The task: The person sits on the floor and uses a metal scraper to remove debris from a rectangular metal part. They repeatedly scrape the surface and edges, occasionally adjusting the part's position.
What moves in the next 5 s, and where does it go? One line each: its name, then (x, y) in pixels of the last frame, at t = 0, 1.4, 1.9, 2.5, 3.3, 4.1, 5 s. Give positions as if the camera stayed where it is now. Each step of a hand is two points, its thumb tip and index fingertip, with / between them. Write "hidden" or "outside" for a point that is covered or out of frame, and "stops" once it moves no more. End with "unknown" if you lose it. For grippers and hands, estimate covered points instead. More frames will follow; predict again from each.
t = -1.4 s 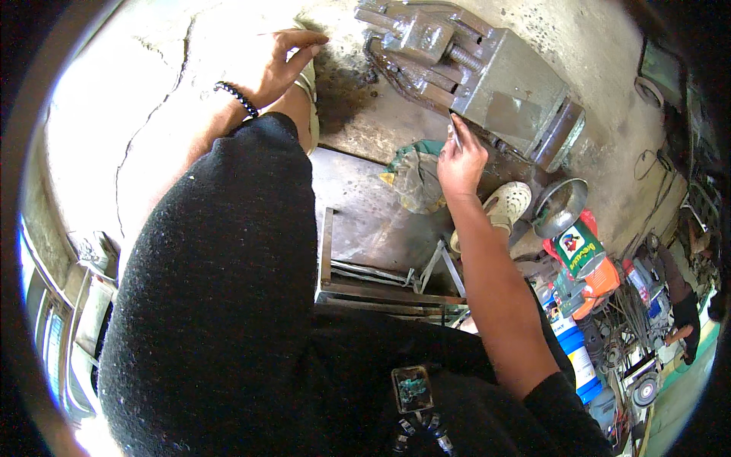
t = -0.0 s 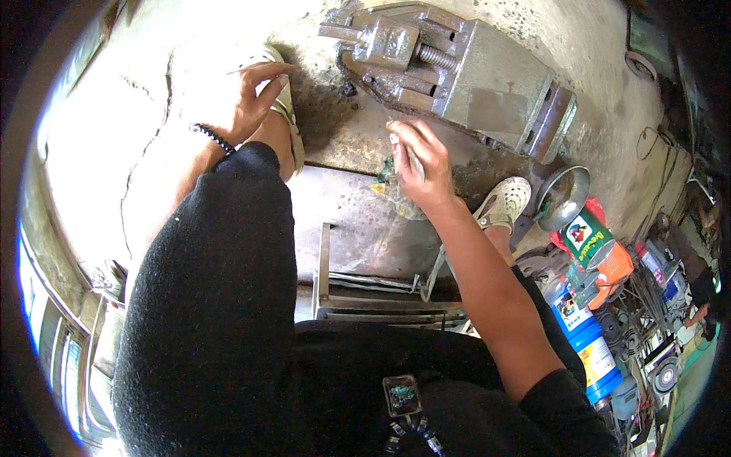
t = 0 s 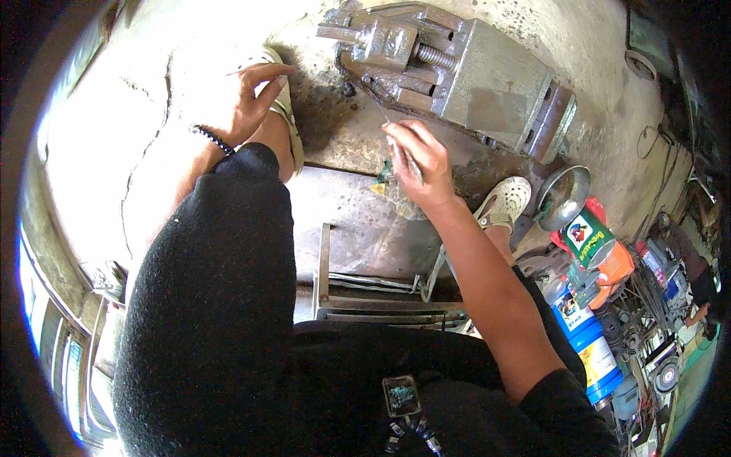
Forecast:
flat metal scraper: (411, 162) (403, 115) (470, 169) (491, 168) (488, 183) (511, 164) (516, 167)
left hand: (280, 77)/(289, 66) (290, 77)/(296, 68) (287, 77)/(293, 68) (285, 78)/(292, 68) (264, 49)/(274, 35) (484, 432)/(488, 357) (482, 421)/(481, 339)
right hand: (394, 142)/(389, 125) (414, 149)/(398, 127) (464, 166)/(452, 141) (482, 166)/(473, 143) (476, 175)/(480, 165) (487, 145)/(499, 141) (490, 149)/(496, 143)

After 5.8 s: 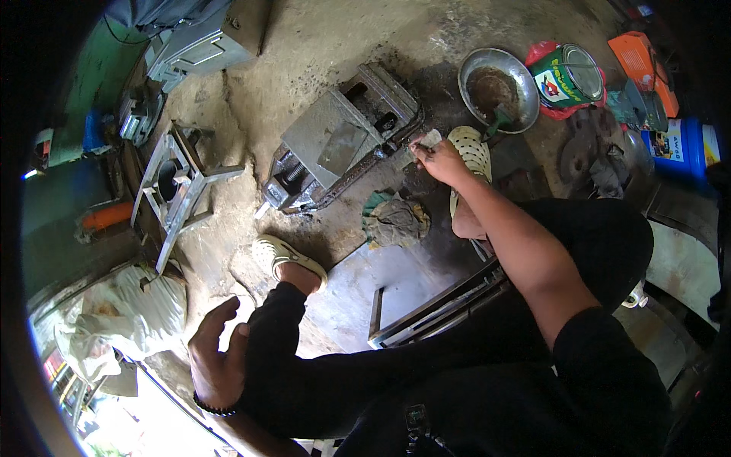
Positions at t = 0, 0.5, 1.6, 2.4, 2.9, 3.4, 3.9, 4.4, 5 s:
flat metal scraper: (426, 143) (416, 193) (417, 261) stops
crumpled green and beige rag: (395, 218) (395, 218) (395, 218) (395, 218) (395, 218) (388, 217) (365, 233) (317, 218) (410, 242)
left hand: (243, 326)/(233, 302) (254, 329)/(244, 307) (234, 315)/(230, 300) (243, 351)/(232, 329) (247, 365)/(233, 342) (252, 374)/(240, 350) (258, 379)/(242, 355) (256, 379)/(240, 357) (252, 377)/(243, 350)
right hand: (412, 149)/(410, 150) (408, 204)/(419, 193) (413, 226)/(411, 216) (345, 230)/(342, 192) (332, 248)/(321, 225) (395, 228)/(393, 204) (373, 237)/(368, 231) (330, 228)/(325, 221) (406, 248)/(409, 245)

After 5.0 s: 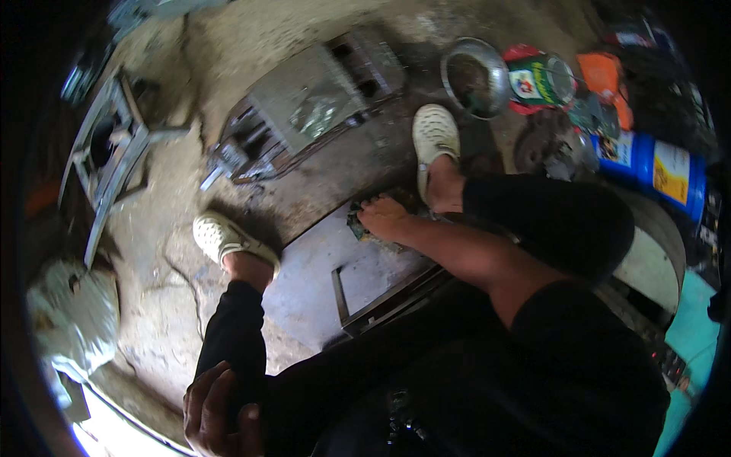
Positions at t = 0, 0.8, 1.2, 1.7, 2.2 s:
crumpled green and beige rag: (370, 218) (390, 222) stops
dark grey cloth: (561, 163) (558, 162) (560, 162) (516, 92) (380, 141)
left hand: (253, 405)/(223, 367) (170, 340)/(161, 328) (160, 323)/(153, 311) (207, 309)/(189, 285) (211, 410)/(177, 368)
right hand: (369, 224)/(369, 221) (551, 171)/(564, 156) (549, 171)/(555, 168) (528, 68)/(524, 61) (386, 133)/(388, 122)

